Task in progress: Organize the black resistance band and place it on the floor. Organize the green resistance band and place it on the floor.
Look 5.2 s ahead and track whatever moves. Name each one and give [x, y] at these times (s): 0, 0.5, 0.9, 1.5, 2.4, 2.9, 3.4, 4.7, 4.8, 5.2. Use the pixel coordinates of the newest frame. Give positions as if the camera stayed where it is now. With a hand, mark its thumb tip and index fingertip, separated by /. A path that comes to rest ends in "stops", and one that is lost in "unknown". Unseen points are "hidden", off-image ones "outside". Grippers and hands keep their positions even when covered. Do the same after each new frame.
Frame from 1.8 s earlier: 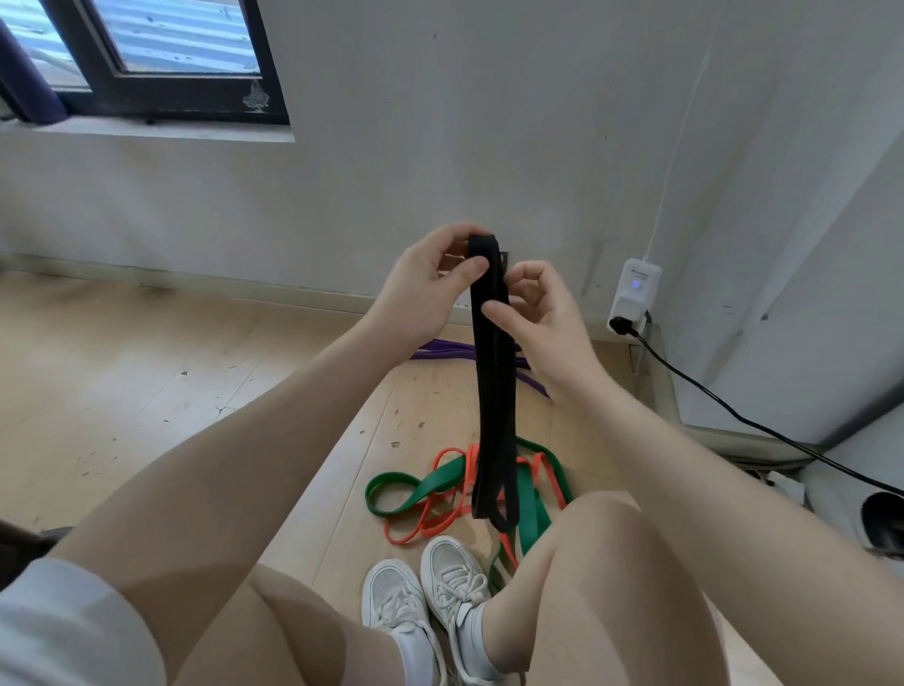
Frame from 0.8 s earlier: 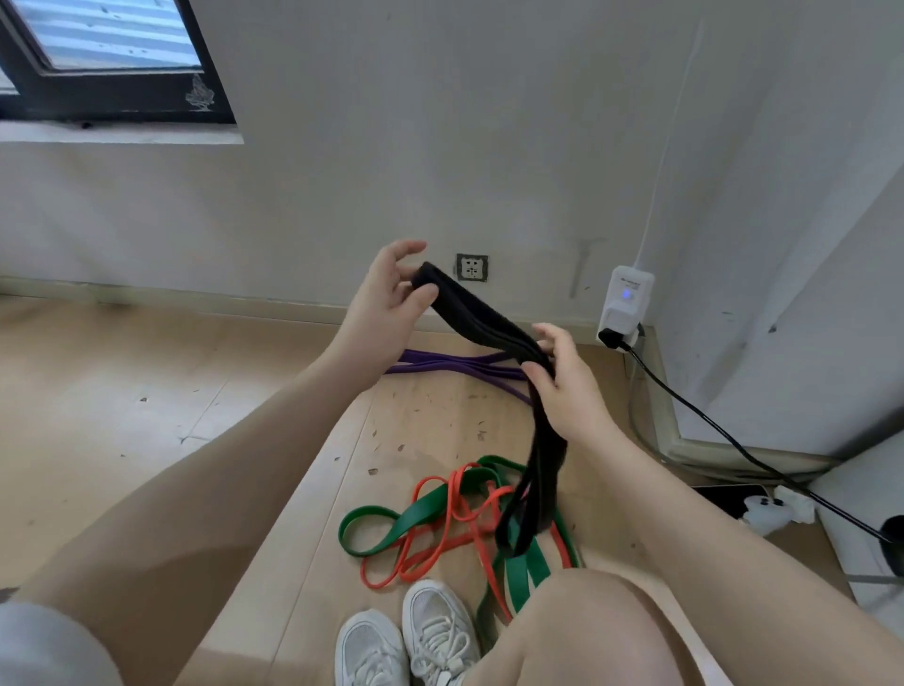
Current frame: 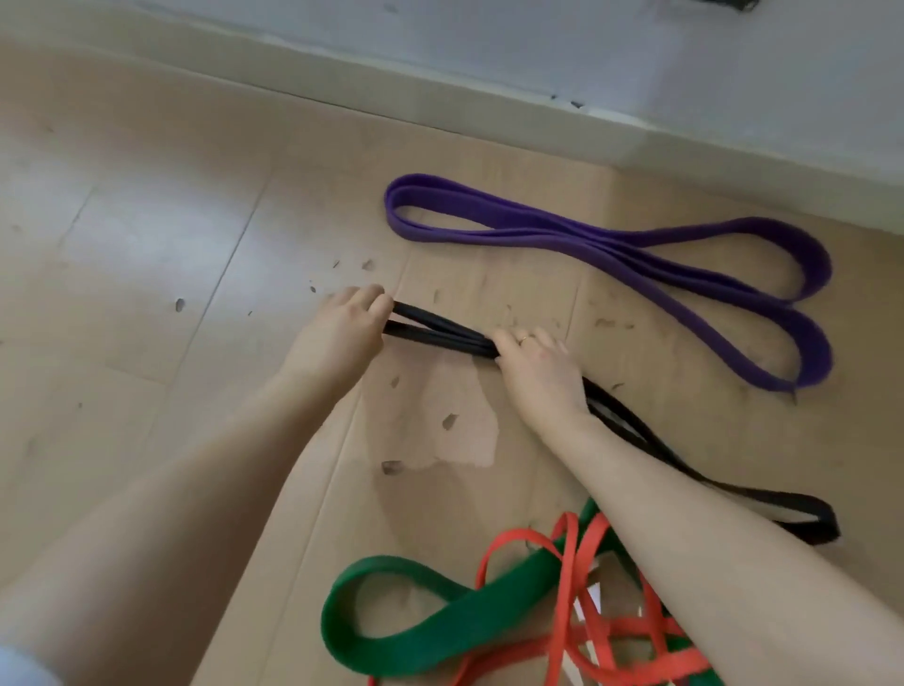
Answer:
black resistance band: [565, 379] [576, 397] [585, 400] [594, 407] [592, 405] [580, 412] [587, 349] hidden hidden hidden
left hand: [345, 344]/[368, 329] [423, 373]/[445, 300] [547, 405]/[570, 356] [539, 389]/[559, 352] [524, 393]/[544, 363] [472, 388]/[491, 364] [480, 348]/[505, 307] unknown
right hand: [511, 358]/[488, 326] [599, 410]/[611, 369] [777, 491]/[789, 464] [801, 446]/[810, 443] [730, 506]/[767, 461] [684, 474]/[684, 433] [711, 390]/[713, 362] unknown

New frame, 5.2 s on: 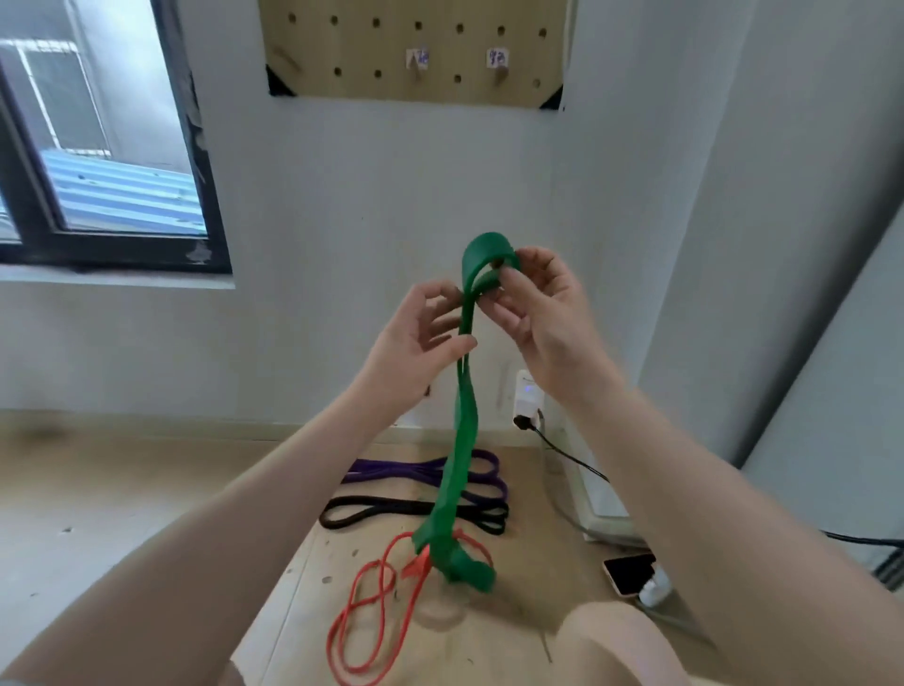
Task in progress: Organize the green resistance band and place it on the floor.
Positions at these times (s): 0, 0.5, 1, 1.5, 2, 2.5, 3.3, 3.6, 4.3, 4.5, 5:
green resistance band: [465, 417] [443, 457] [429, 436] [413, 468] [423, 451] [414, 481] [416, 520] [421, 512] [414, 527] [419, 512] [422, 529]
left hand: [471, 341]/[468, 303] [435, 363]/[424, 327] [351, 341]/[344, 333] [402, 448]/[405, 433] [408, 343]/[421, 348] [426, 431]/[406, 399] [411, 412]/[416, 377] [402, 430]/[400, 401] [430, 431]/[422, 415] [422, 433]/[416, 422] [433, 457]/[418, 435]
right hand: [498, 269]/[510, 258] [453, 382]/[458, 371] [433, 462]/[425, 451] [410, 348]/[420, 356] [424, 405]/[411, 388] [428, 396]/[411, 375] [423, 429]/[423, 393] [413, 402]/[416, 389] [436, 414]/[447, 402] [432, 417]/[443, 404] [434, 430]/[435, 415]

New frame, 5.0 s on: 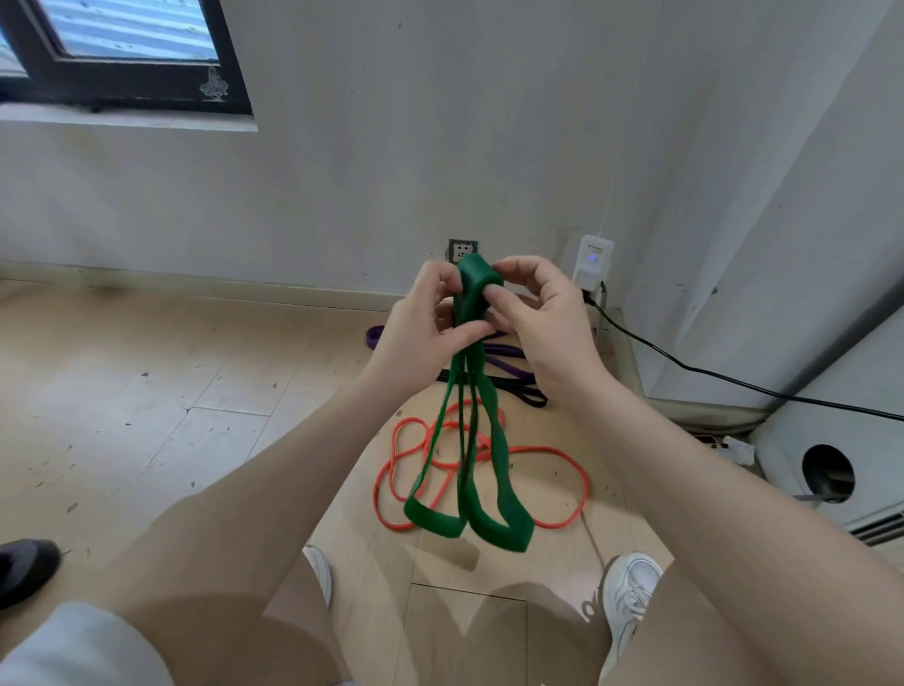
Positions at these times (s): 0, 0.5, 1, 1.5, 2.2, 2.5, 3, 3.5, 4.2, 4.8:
green resistance band: [470, 396] [446, 379] [466, 388] [494, 391] [471, 351] [481, 386] [462, 417] [465, 413] [466, 404] [459, 396]
orange resistance band: [473, 460] [473, 460] [473, 460] [473, 460] [473, 460] [473, 460] [473, 460] [473, 460] [466, 428] [450, 489]
left hand: [487, 319]/[469, 291] [470, 266]/[441, 250] [439, 252]/[413, 238] [488, 354]/[492, 341] [446, 327]/[448, 318] [447, 371]/[451, 369] [404, 403]/[407, 399] [440, 415]/[450, 384] [459, 397]/[461, 392] [458, 390]/[458, 388]
right hand: [490, 287]/[492, 267] [419, 385]/[462, 332] [463, 357]/[465, 327] [487, 377]/[489, 353] [499, 378]/[498, 341] [512, 408]/[504, 388] [489, 451]/[497, 422] [508, 429]/[517, 418] [479, 455]/[479, 437] [461, 462]/[458, 473]

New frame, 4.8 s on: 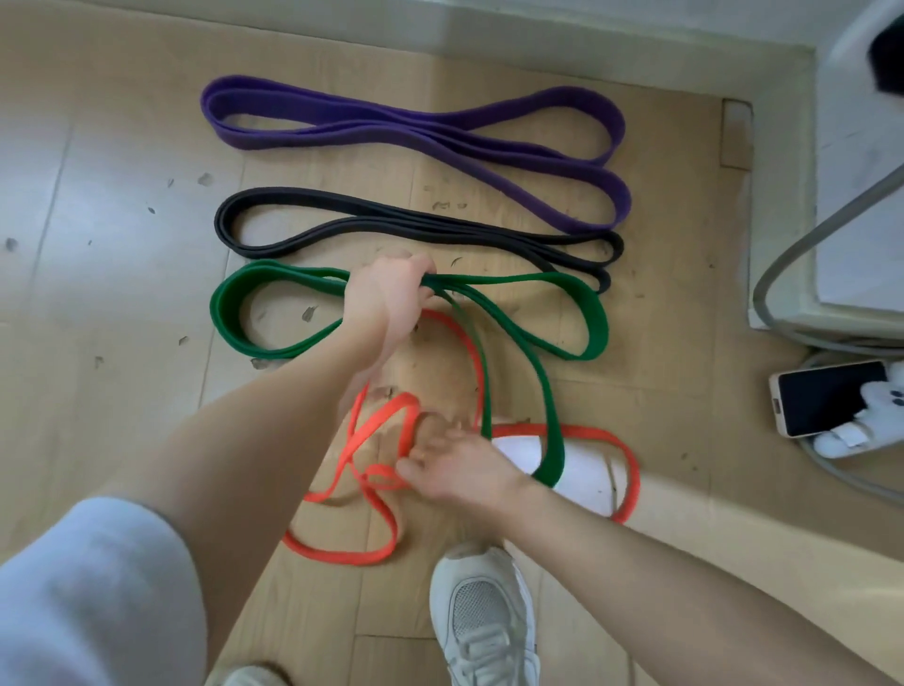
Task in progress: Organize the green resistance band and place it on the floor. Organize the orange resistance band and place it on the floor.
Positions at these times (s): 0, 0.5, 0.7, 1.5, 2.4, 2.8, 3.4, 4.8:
green resistance band: [431, 290] [424, 309] [436, 281] [473, 297] [476, 294] [438, 291] [322, 296] hidden
orange resistance band: [417, 453] [435, 468] [435, 468] [435, 468] [435, 468] [435, 468] [435, 468] [398, 459]
left hand: [429, 279]/[428, 268] [418, 305]/[420, 288] [427, 286]/[427, 271] [408, 301]/[426, 272] [410, 303]/[426, 260] [378, 304]/[384, 256] [262, 327]/[262, 284] [196, 403]/[291, 401]
right hand: [436, 469]/[430, 470] [494, 352]/[503, 280] [521, 314]/[526, 303] [599, 355]/[594, 342] [589, 350]/[568, 313] [564, 323]/[558, 290] [392, 308]/[387, 281] [247, 521]/[228, 496]

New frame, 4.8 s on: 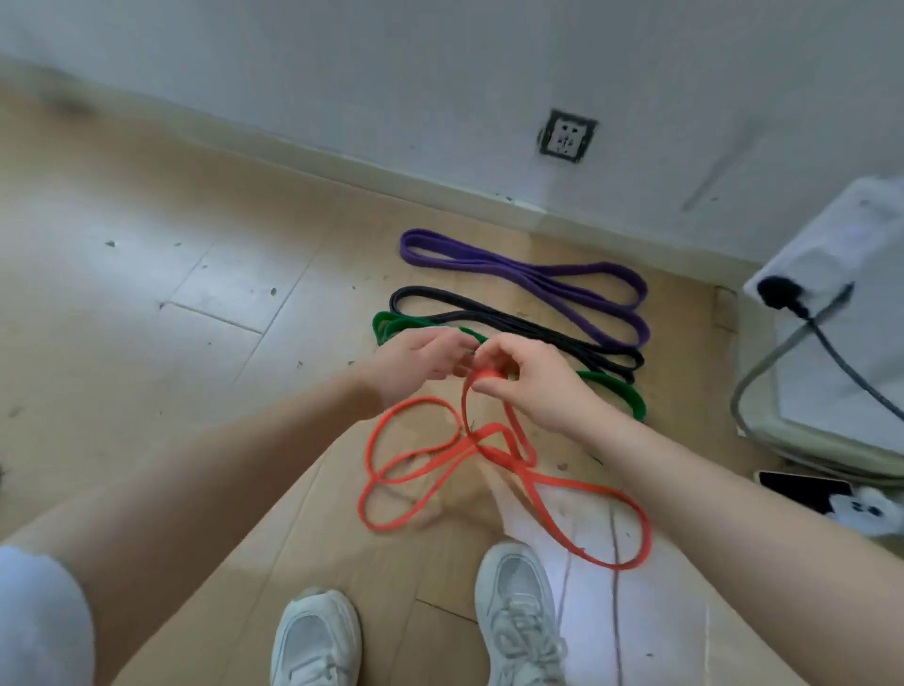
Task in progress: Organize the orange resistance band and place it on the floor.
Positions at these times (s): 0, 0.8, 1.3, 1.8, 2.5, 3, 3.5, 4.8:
orange resistance band: [483, 450] outside [535, 610] [652, 516] [542, 551] [496, 524] [516, 574] [544, 523]

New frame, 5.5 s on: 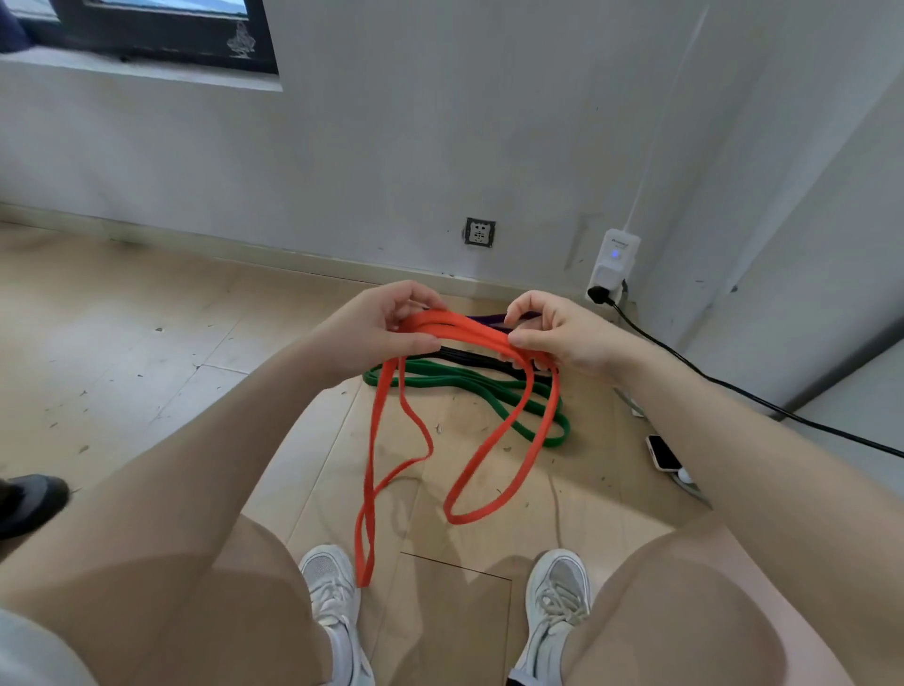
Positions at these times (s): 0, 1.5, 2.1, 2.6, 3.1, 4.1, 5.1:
orange resistance band: [459, 375] [463, 319] [466, 388] [473, 359] [475, 373] [472, 383] [566, 366]
left hand: [440, 343]/[449, 311] [408, 289]/[407, 284] [458, 274]/[466, 290] [468, 297]/[465, 284] [472, 267]/[466, 258] [488, 254]/[489, 239] [495, 290]/[493, 272]
right hand: [505, 338]/[502, 329] [527, 266]/[518, 253] [478, 288]/[478, 277] [472, 290]/[489, 279] [501, 271]/[506, 262] [489, 247]/[487, 252] [530, 332]/[532, 313]

